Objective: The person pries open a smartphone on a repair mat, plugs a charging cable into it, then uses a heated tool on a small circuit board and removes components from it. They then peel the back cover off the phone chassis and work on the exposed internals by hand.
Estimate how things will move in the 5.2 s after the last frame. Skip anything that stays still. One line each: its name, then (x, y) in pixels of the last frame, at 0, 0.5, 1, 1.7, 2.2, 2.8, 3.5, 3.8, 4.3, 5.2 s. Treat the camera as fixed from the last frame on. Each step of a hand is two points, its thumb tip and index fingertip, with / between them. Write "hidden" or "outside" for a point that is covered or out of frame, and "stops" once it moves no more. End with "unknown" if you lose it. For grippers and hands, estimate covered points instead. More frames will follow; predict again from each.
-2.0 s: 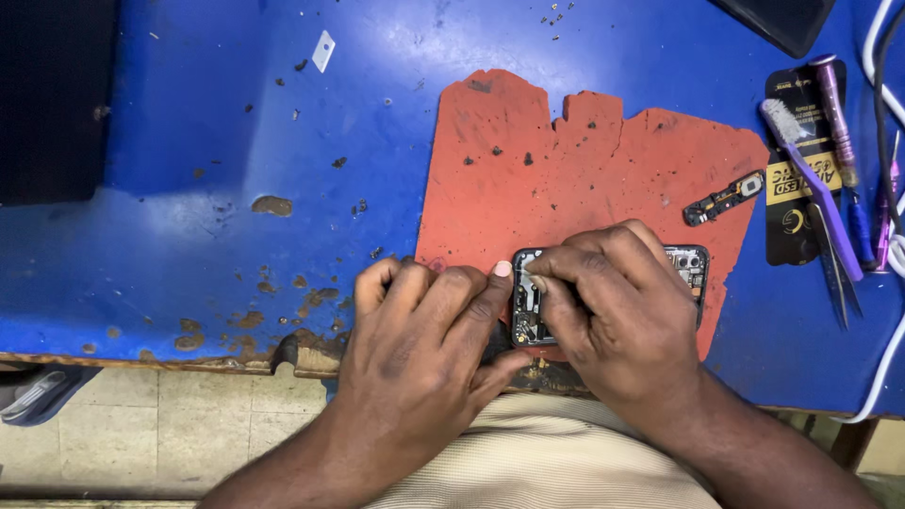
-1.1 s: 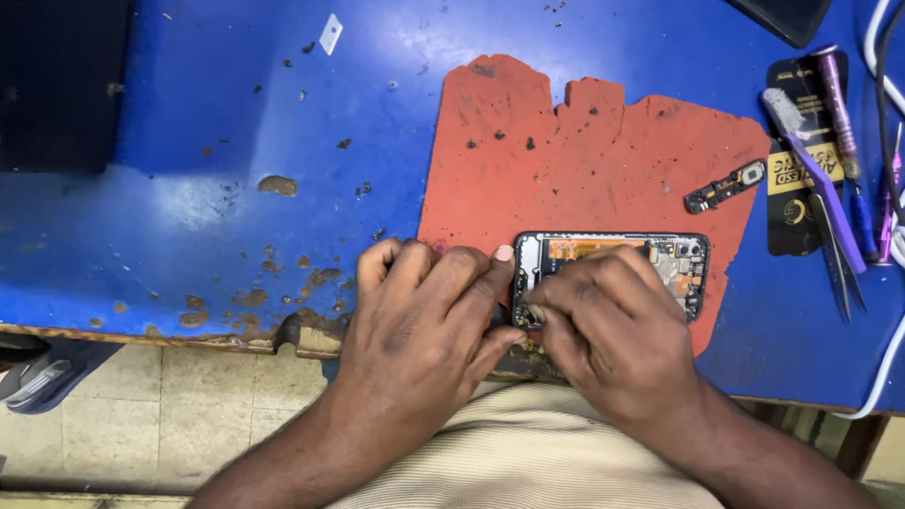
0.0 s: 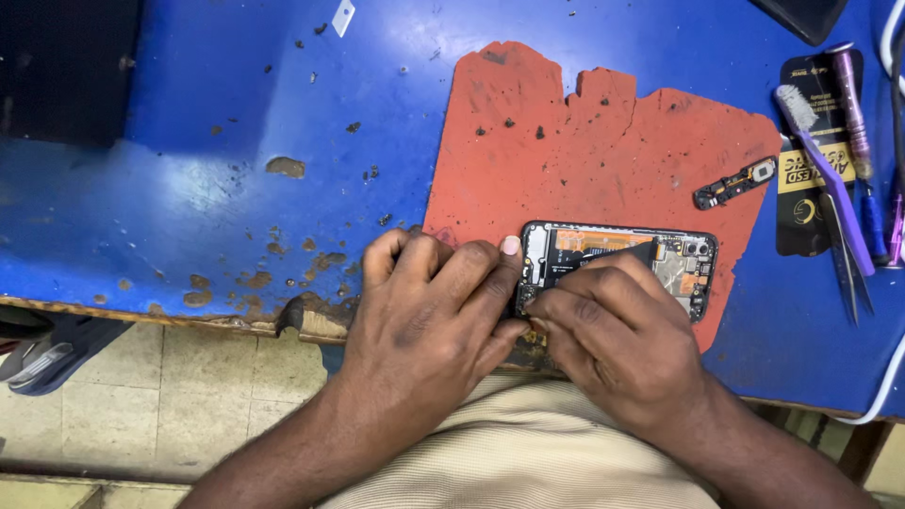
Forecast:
opened black smartphone: (617, 270) (616, 271) (617, 257) (591, 267) (593, 269) (595, 269) (592, 261) (597, 253) (592, 234) (598, 222)
left hand: (515, 336)/(514, 254) (514, 333)/(510, 249) (512, 238)/(518, 216) (562, 401)/(574, 292) (565, 383)/(576, 294) (562, 382)/(572, 293) (562, 379)/(573, 300) (553, 375)/(567, 307) (543, 345)/(526, 244) (538, 336)/(523, 202)
right hand: (545, 323)/(542, 299) (594, 345)/(565, 306) (693, 289)/(699, 274) (605, 173)/(611, 162) (599, 188)/(599, 175) (607, 168)/(609, 155) (594, 213)/(594, 203) (578, 253)/(574, 233) (579, 226)/(576, 209) (564, 293)/(563, 271)

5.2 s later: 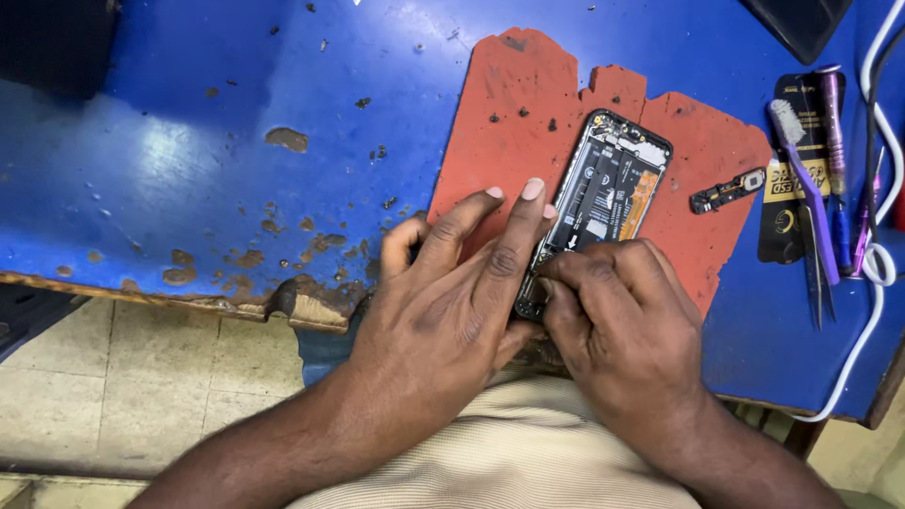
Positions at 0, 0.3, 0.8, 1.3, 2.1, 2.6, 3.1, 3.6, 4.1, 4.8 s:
opened black smartphone: (597, 219) (595, 220) (594, 220) (596, 221) (595, 224) (582, 226) (569, 243) (573, 254) (583, 255) (581, 271)
small metal blade: hidden hidden hidden hidden (674, 262) (667, 298) (687, 310) stops
purple toothbrush: (809, 189) (809, 189) (809, 189) (809, 189) (809, 189) (809, 189) (785, 185) (776, 189) (826, 207) (651, 257)
left hand: (530, 330)/(530, 194) (525, 328)/(527, 189) (532, 330)/(525, 183) (522, 325)/(525, 191) (481, 316)/(542, 234) (595, 341)/(585, 214) (483, 309)/(595, 206) (397, 271)/(449, 236) (459, 269)/(481, 228) (499, 317)/(516, 200)
right hand: (556, 288)/(559, 266) (543, 327)/(539, 298) (551, 311)/(550, 286) (551, 336)/(544, 296) (677, 273)/(698, 263) (648, 316)/(666, 306) (776, 254)/(806, 217) (786, 248)/(794, 227) (804, 247)/(808, 243) (646, 297)/(651, 265)

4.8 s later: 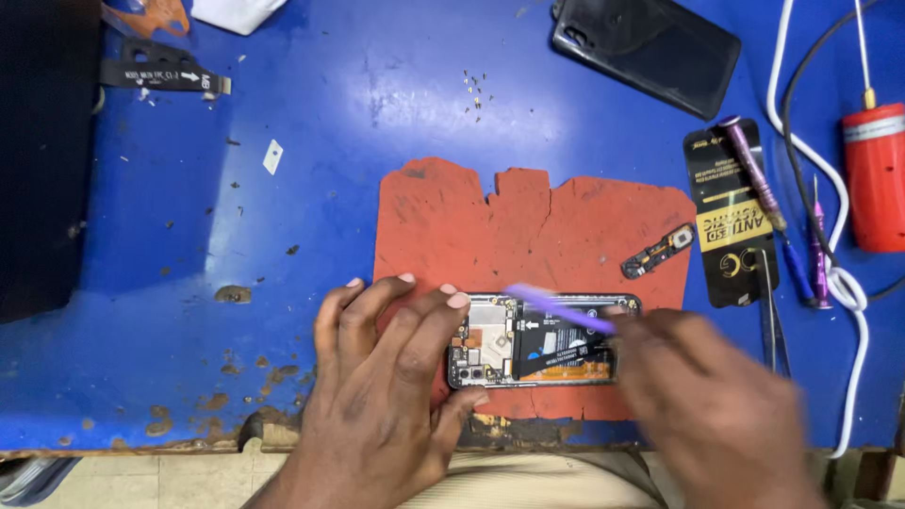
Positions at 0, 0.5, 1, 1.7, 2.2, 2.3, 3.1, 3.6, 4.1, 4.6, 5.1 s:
opened black smartphone: (544, 341) (531, 340) (517, 338) (534, 339) (538, 334) (553, 323) (638, 204) (583, 256) (599, 231) (572, 252) (546, 259)
purple toothbrush: (601, 325) (671, 322) (664, 369) (723, 328) (764, 337) stops
white charging cable: hidden hidden hidden hidden hidden hidden hidden (100, 392) (39, 469) (57, 468) (92, 460)
white charging cable: hidden hidden hidden hidden hidden hidden hidden (97, 382) (37, 464) (55, 463) (90, 455)
left hand: (474, 397)/(455, 298) (465, 392)/(452, 288) (449, 392)/(438, 287) (479, 398)/(449, 324) (512, 415)/(443, 330) (513, 428)/(451, 335) (49, 311)/(36, 295) (282, 373)/(302, 376) (379, 464)/(378, 445) (404, 411)/(412, 385) (406, 389)/(406, 384)
right hand: (620, 354)/(617, 321) (676, 348)/(687, 331) (669, 389)/(681, 376) (732, 334)/(747, 328) (576, 362)/(567, 305) (623, 330)/(582, 284) (624, 311)/(608, 273) (578, 338)/(559, 279) (609, 325)/(577, 279) (568, 336)/(546, 301) (554, 322)/(532, 323)

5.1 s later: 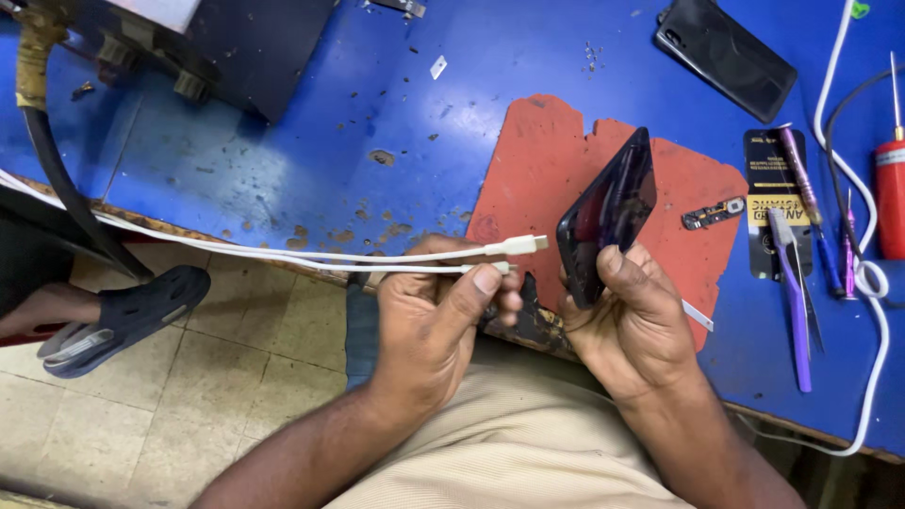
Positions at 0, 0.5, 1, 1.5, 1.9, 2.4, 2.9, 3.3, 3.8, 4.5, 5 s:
opened black smartphone: (608, 216) (589, 210) (620, 218) (642, 241) (659, 253) (648, 247) (630, 208) (621, 216) (613, 217) (639, 220) (655, 235)
white charging cable: (240, 250) (246, 251) (245, 259) (242, 261) (244, 265) (242, 266) (243, 266) (262, 262) (264, 257) (260, 262) (259, 265)
white charging cable: (240, 246) (246, 245) (245, 255) (242, 255) (244, 258) (242, 261) (243, 261) (262, 258) (240, 288) hidden hidden
left hand: (485, 273)/(483, 273) (511, 276)/(521, 266) (504, 269)/(512, 269) (504, 267)/(508, 270) (501, 272)/(504, 275) (499, 272)/(504, 270) (485, 268)/(494, 254) (522, 291)/(530, 268) (533, 285)/(530, 262) (522, 285)/(518, 264) (515, 285)/(510, 268)
right hand: (614, 252)/(594, 252) (601, 240)/(561, 251) (587, 260)/(562, 245) (577, 271)/(566, 240) (569, 286)/(576, 246) (568, 281)/(573, 241) (619, 237)/(596, 222) (655, 236)/(610, 211) (635, 248)/(601, 246) (613, 260)/(594, 239) (587, 277)/(586, 250)

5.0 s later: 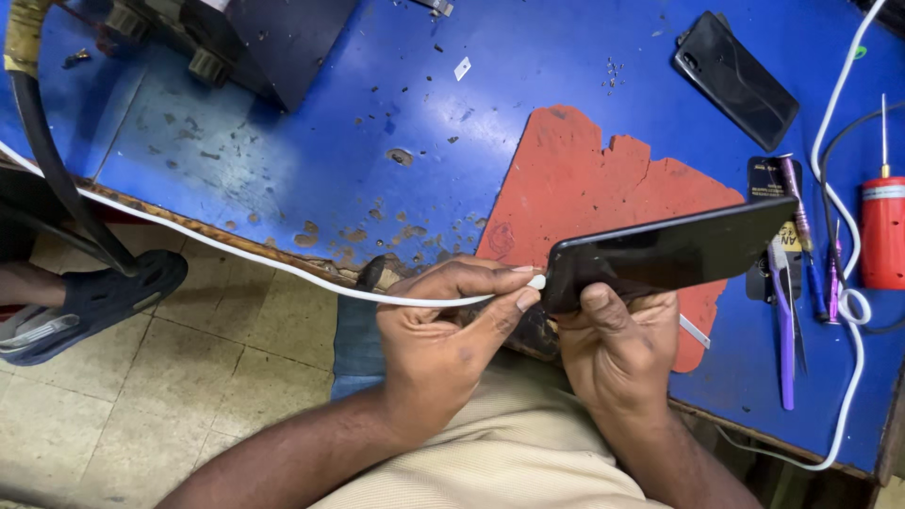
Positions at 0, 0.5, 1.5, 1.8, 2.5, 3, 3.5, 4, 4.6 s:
opened black smartphone: (665, 254) (643, 245) (638, 238) (631, 234) (629, 227) (629, 232) (505, 203) (507, 221) (567, 214)
white charging cable: (262, 260) (257, 257) (251, 255) (258, 258) (254, 257) (243, 257) (215, 259) stops
left hand: (524, 296)/(521, 278) (506, 288)/(507, 252) (488, 292)/(482, 284) (490, 295)/(479, 288) (490, 308)/(483, 289) (540, 340)/(525, 209) (474, 286)/(506, 247) (478, 299)/(506, 262) (511, 320)/(499, 179)
right hand: (595, 292)/(594, 265) (599, 288)/(586, 255) (585, 287)/(584, 258) (577, 285)/(576, 256) (587, 284)/(578, 246) (562, 289)/(562, 251) (579, 291)/(578, 259) (573, 258)/(582, 233) (537, 273)/(543, 227)

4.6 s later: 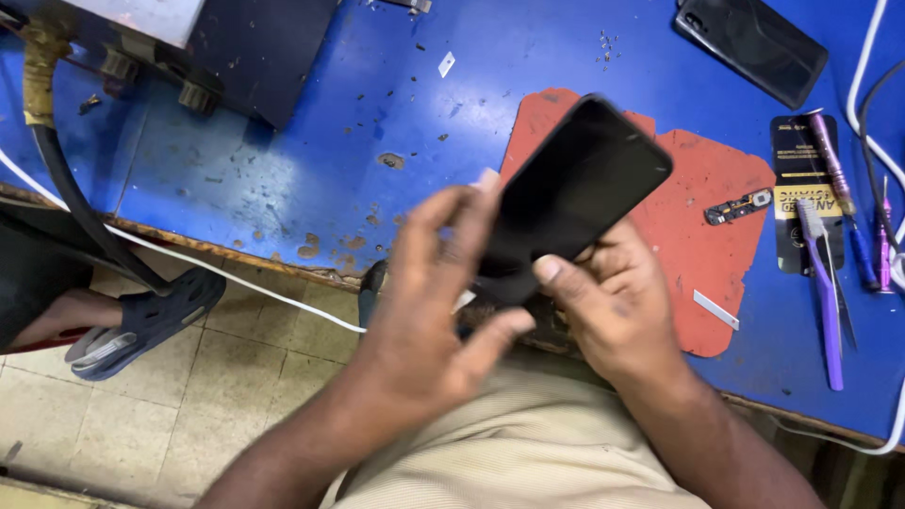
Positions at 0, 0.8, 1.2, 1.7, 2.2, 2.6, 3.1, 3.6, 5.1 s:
opened black smartphone: (571, 199) (561, 193) (589, 191) (614, 342) (620, 375) (617, 380) (635, 356) (585, 213) (605, 193)
white charging cable: (233, 279) (225, 265) (225, 266) (226, 265) (228, 265) (231, 265) (232, 266) (216, 267) (212, 260)
left hand: (517, 314)/(484, 174) (476, 288)/(483, 212) (483, 292)/(488, 229) (483, 315)/(488, 306) (492, 358)/(490, 353) (492, 364)/(496, 358) (494, 354)/(492, 328) (488, 293)/(477, 283) (489, 278)/(478, 284)
right hand: (544, 263)/(548, 215) (557, 252)/(565, 180) (547, 276)/(579, 197) (637, 319)/(589, 299) (606, 409)/(604, 348) (608, 388)/(600, 347) (599, 321)/(592, 304) (522, 308)/(530, 251) (532, 269)/(555, 222)

